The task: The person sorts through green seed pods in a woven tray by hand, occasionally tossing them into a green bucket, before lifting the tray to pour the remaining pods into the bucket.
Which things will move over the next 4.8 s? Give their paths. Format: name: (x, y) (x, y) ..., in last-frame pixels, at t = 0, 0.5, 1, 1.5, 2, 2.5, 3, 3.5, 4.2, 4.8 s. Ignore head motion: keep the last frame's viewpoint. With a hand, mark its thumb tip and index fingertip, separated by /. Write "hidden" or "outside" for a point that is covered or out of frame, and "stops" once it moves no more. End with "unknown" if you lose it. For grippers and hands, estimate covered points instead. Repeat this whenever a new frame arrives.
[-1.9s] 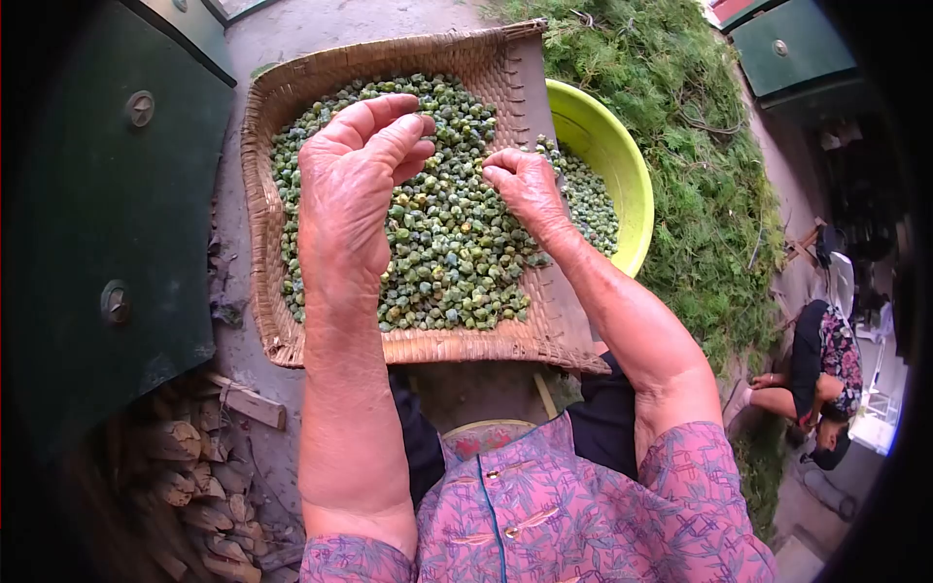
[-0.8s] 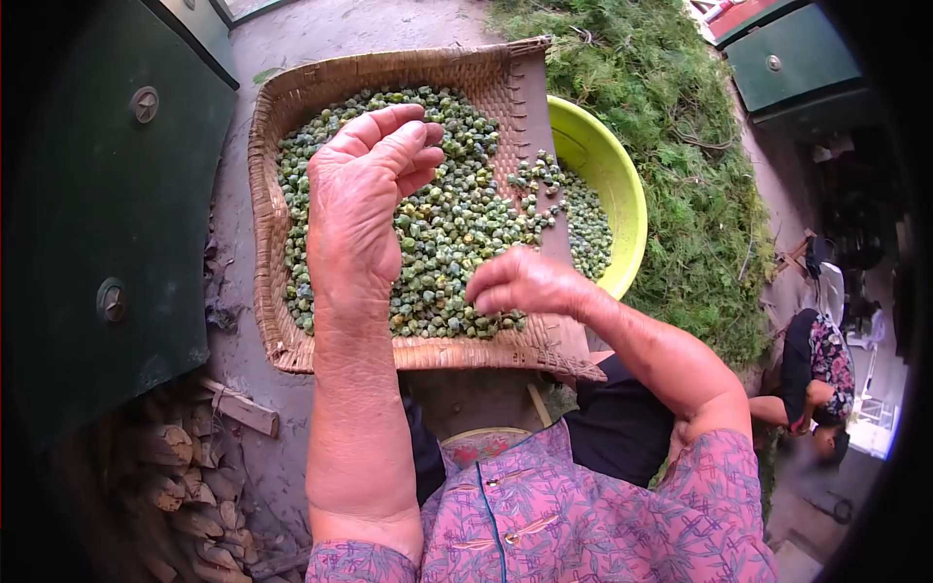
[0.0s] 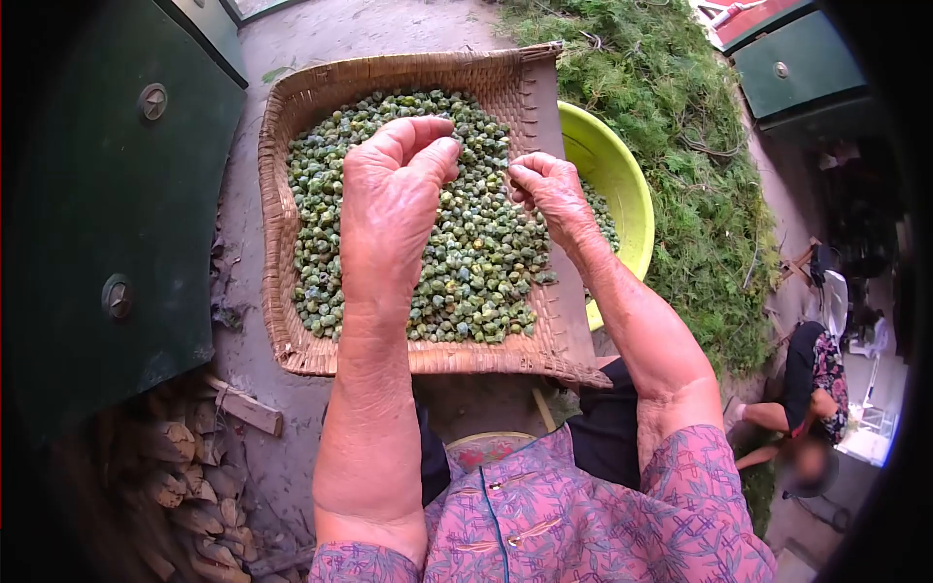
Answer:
small green seed pod: hidden (524, 227) (519, 245) hidden hidden hidden hidden hidden hidden hidden
left hand: (451, 139)/(449, 125) (507, 225)/(503, 218) (463, 166)/(462, 157) (456, 154)/(453, 145) (459, 155)/(459, 146) (462, 163)/(464, 155) (460, 156)/(462, 149) (490, 214)/(494, 170) (484, 233)/(490, 213) (514, 223)/(501, 183)
right hand: (510, 168)/(508, 173) (532, 229)/(529, 239) (524, 251)/(526, 254) (499, 289)/(513, 291) (479, 243)/(471, 211) (508, 292)/(490, 268) (470, 200)/(474, 191) (517, 209)/(514, 210) (531, 361)/(519, 350) (501, 374)/(493, 367)

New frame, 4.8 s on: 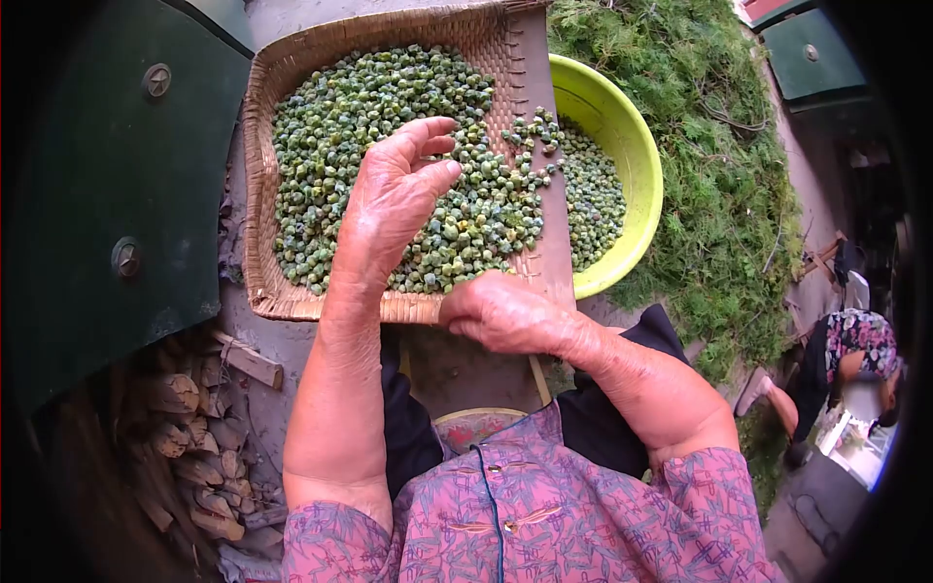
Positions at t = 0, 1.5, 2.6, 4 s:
left hand: (459, 163)/(452, 124) (417, 96)/(419, 77) (408, 104)/(409, 83) (461, 145)/(459, 109)
right hand: (457, 327)/(451, 320) (458, 179)/(463, 179) (471, 159)/(477, 142) (471, 137)/(466, 129)

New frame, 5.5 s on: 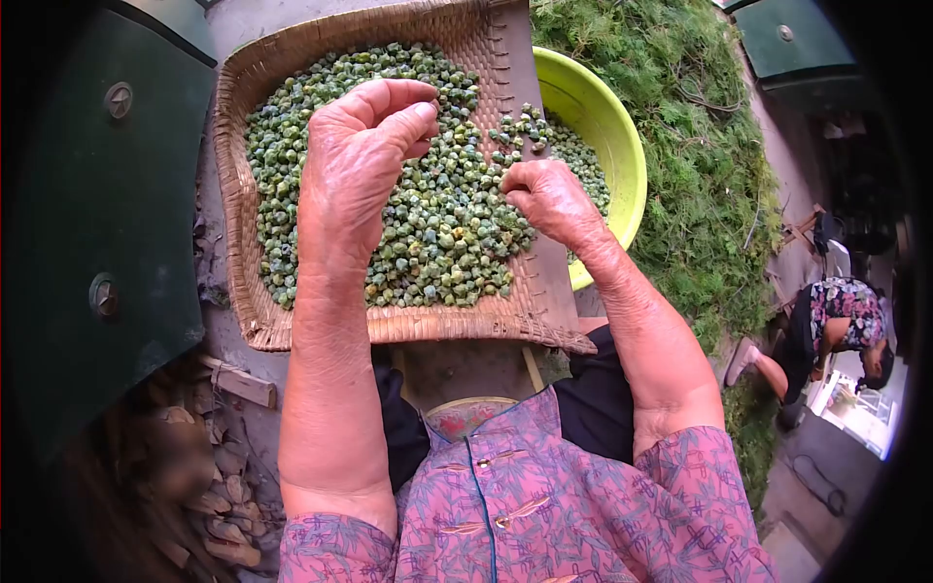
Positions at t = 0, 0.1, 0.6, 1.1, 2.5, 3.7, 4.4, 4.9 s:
small green seed pod: hidden hidden (508, 170) (507, 140) hidden hidden hidden hidden
left hand: (430, 105)/(433, 92) (431, 108)/(437, 96) (464, 145)/(459, 128) (504, 153)/(503, 134) (388, 90)/(394, 79) (370, 88)/(381, 77) (400, 98)/(405, 83) (470, 144)/(474, 134)
right hand: (504, 195)/(504, 185) (513, 214)/(514, 205) (511, 174)/(511, 176) (528, 140)/(519, 138) (511, 137)/(487, 111) (477, 122)/(471, 105) (487, 119)/(486, 105) (525, 157)/(521, 137)

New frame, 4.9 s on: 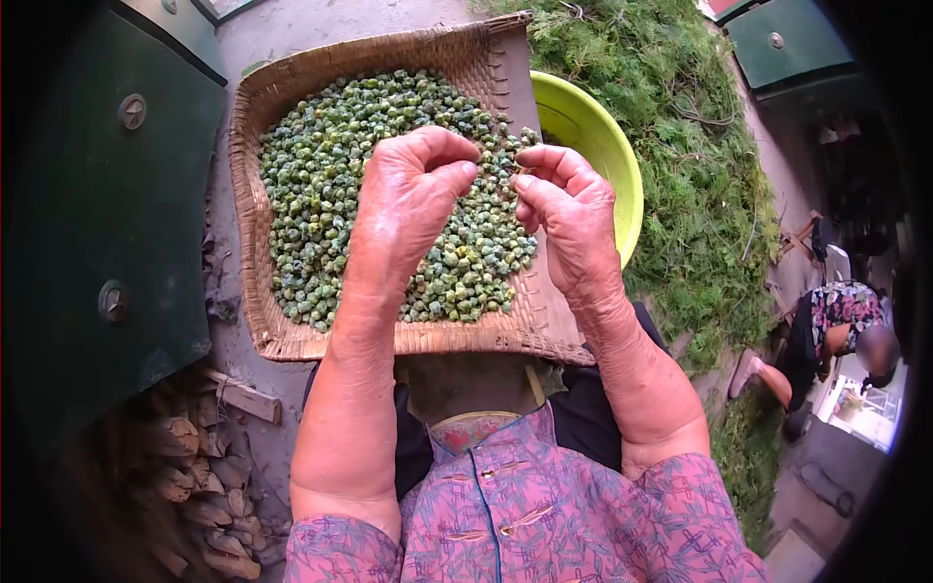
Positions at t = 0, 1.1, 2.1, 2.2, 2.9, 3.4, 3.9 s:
left hand: (472, 166)/(476, 157) (420, 131)/(425, 116) stops
right hand: (522, 177)/(518, 159) (485, 210)/(458, 183) (492, 243)/(462, 236) (489, 243)/(456, 236) (502, 235)/(461, 215) (499, 254)/(475, 252) (492, 200)/(465, 169)

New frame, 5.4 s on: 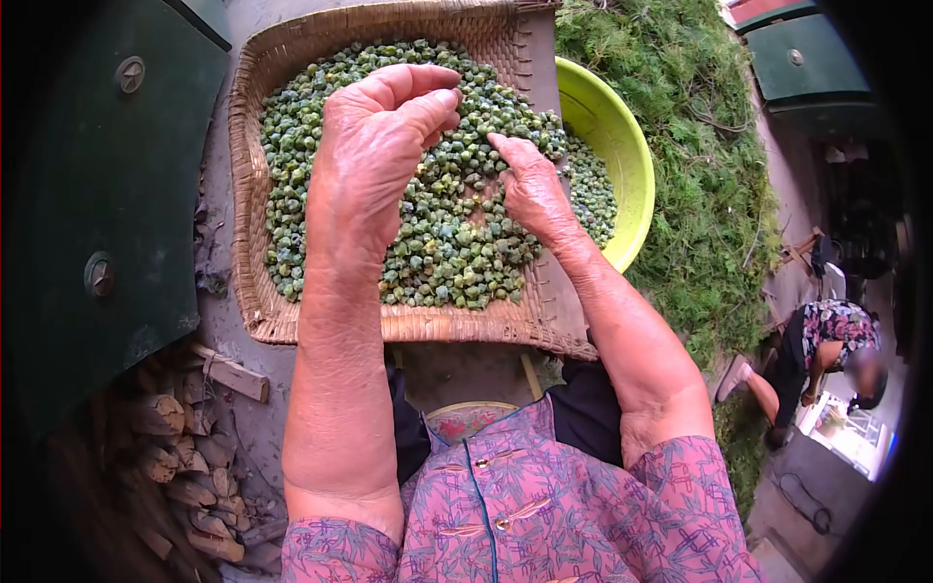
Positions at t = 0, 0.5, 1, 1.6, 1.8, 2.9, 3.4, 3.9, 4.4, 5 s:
small green seed pod: hidden hidden hidden hidden hidden hidden (497, 174) (512, 146) (512, 144) hidden
left hand: (454, 92)/(457, 80) (451, 90)/(455, 77) (452, 91)/(457, 76) (449, 90)/(453, 76) (450, 89)/(454, 75) (438, 85)/(444, 72) (455, 114)/(460, 100) (492, 139)/(488, 138) (504, 149)/(493, 160) (500, 145)/(492, 146)
right hand: (508, 174)/(491, 140) (495, 179)/(478, 142) (524, 239)/(493, 228) (503, 247)/(471, 235) (509, 203)/(491, 172) (497, 203)/(488, 190) (501, 181)/(497, 173) (520, 153)/(516, 148) (522, 150)/(517, 145) (546, 160)/(530, 141)

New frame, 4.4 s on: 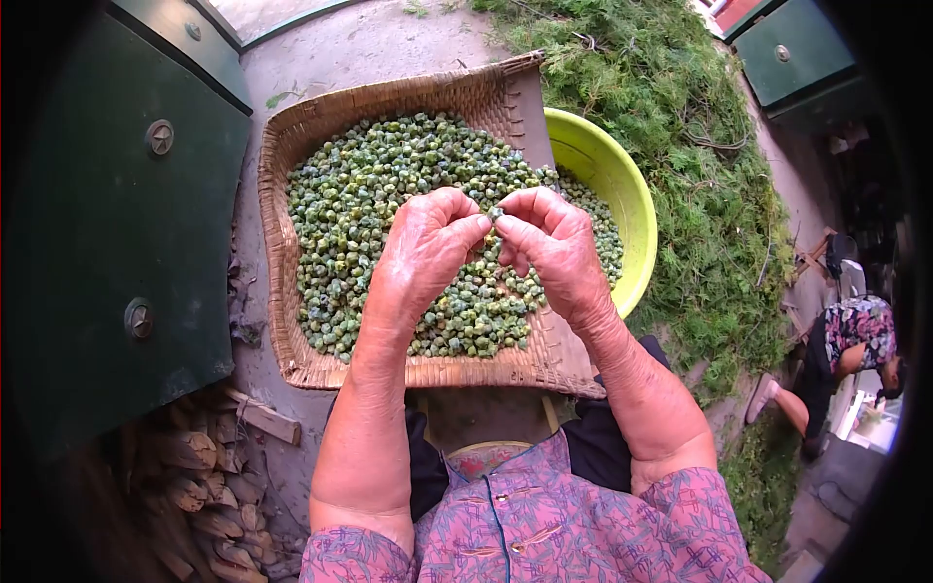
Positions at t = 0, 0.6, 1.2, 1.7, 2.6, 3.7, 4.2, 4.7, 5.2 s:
left hand: (487, 220)/(480, 229) (477, 222)/(473, 222) (516, 418)/(520, 408) (510, 383)/(509, 363) (480, 306)/(478, 298) (508, 313)/(521, 314) (510, 319)/(510, 323) (494, 343)/(496, 350) (493, 426)/(495, 413)
right hand: (502, 219)/(500, 214) (527, 223)/(513, 207) (573, 207)/(557, 190) (617, 219)/(601, 205) (645, 224)/(630, 209) (541, 317)/(528, 302) (534, 319)/(526, 310) (531, 304)/(519, 295) (582, 254)/(560, 236)

